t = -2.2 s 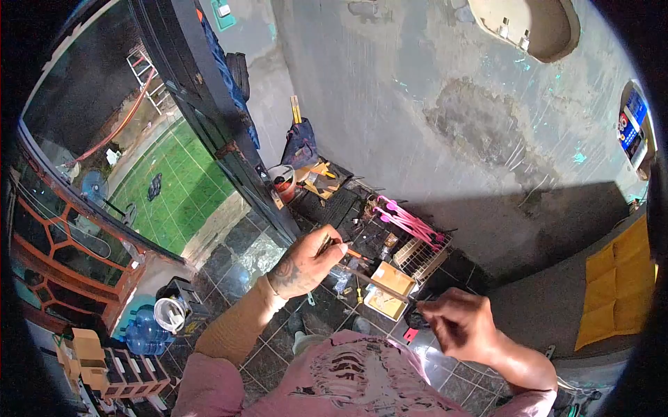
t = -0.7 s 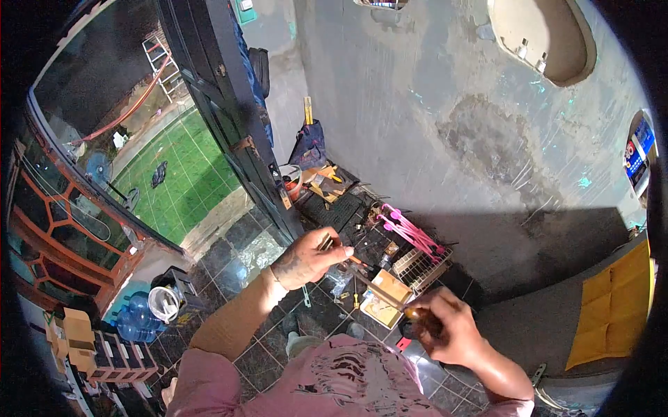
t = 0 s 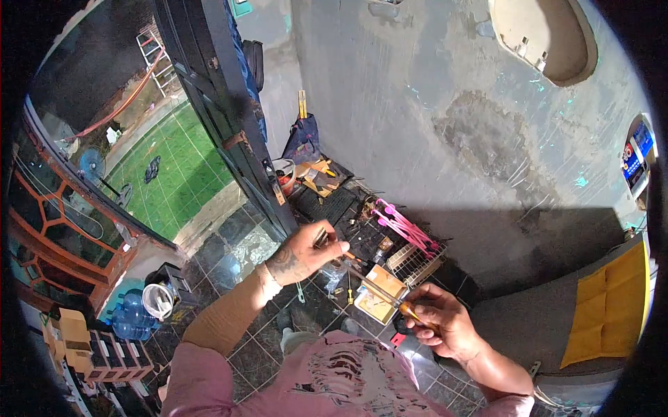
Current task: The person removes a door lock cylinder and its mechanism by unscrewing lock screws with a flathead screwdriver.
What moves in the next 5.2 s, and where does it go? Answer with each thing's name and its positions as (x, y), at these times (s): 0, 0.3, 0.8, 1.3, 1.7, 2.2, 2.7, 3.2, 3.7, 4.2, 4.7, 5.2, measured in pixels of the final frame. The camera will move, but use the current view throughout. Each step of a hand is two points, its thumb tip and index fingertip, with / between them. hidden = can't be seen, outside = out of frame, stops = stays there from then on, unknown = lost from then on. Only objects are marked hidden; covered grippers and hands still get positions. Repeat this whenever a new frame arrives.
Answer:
screwdriver with amber handle: (394, 300) (397, 291) (396, 295) (407, 326) (407, 322) (403, 310) (402, 279) (398, 245) (403, 246) (406, 245) (404, 243) (393, 247)
metal door lock cylinder: (322, 239) (327, 242) (330, 241) (338, 274) (337, 255) (333, 255) (335, 267) (350, 273) (364, 274) (376, 272) (373, 263) (366, 271)
left hand: (347, 245)/(336, 245) (330, 214)/(338, 245) (346, 240)/(338, 251) (354, 287)/(351, 282) (356, 268)/(350, 264) (349, 266)/(347, 264) (338, 256)/(357, 246) (352, 281)/(360, 245) (372, 299)/(373, 243) (377, 294)/(380, 254) (375, 281)/(374, 243) (367, 288)/(367, 254)
right hand: (417, 314)/(411, 300) (428, 321)/(414, 304) (420, 317)/(415, 301) (429, 346)/(417, 331) (429, 333)/(417, 320) (428, 332)/(422, 320) (403, 312)/(407, 280) (370, 283)/(374, 281) (382, 281)/(380, 287) (389, 275)/(387, 282) (387, 267)/(384, 281) (380, 272)/(379, 285)

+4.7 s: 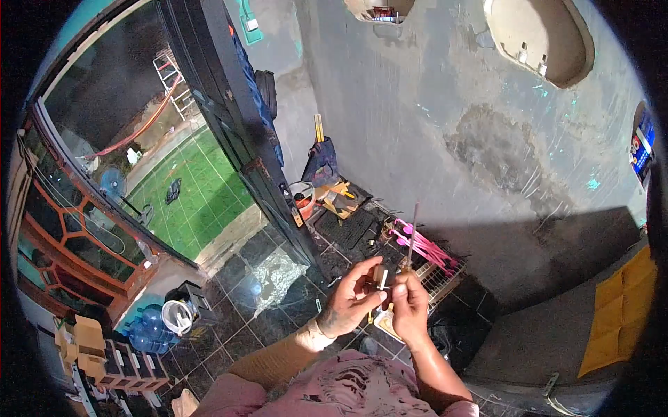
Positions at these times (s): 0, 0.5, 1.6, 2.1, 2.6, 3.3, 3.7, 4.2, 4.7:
screwdriver with amber handle: (410, 259) (400, 263) (385, 267) (388, 269) (390, 270) (386, 271) (390, 269) (397, 265) (406, 265)
metal door lock cylinder: (381, 278) (375, 286) (368, 286) (371, 289) (367, 290) (368, 288) (366, 287) (372, 285) (383, 293)
left hand: (383, 295)/(382, 260) (376, 302)/(376, 270) (367, 300)/(367, 272) (368, 303)/(369, 274) (366, 304)/(365, 275) (369, 303)/(367, 273) (366, 302)/(364, 271) (371, 299)/(372, 272) (377, 307)/(381, 279)
right hand: (394, 282)/(392, 295) (387, 287)/(387, 300) (378, 288)/(374, 299) (380, 288)/(375, 300) (381, 290)/(376, 299) (377, 290)/(375, 302) (377, 288)/(374, 302) (381, 289)/(383, 304) (389, 294)/(390, 303)

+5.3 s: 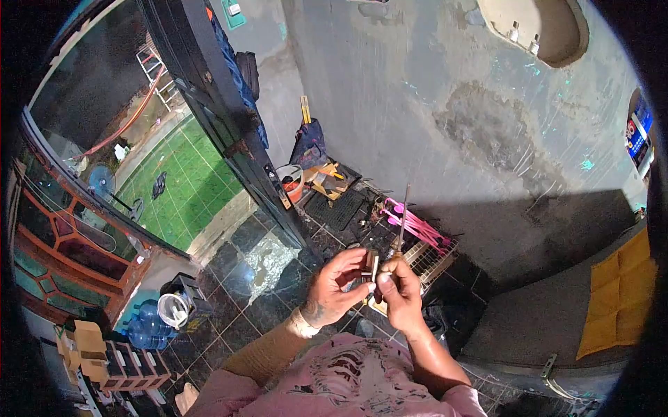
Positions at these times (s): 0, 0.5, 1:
left hand: (370, 286)/(367, 251) (371, 288)/(371, 270) (369, 288)/(368, 275)

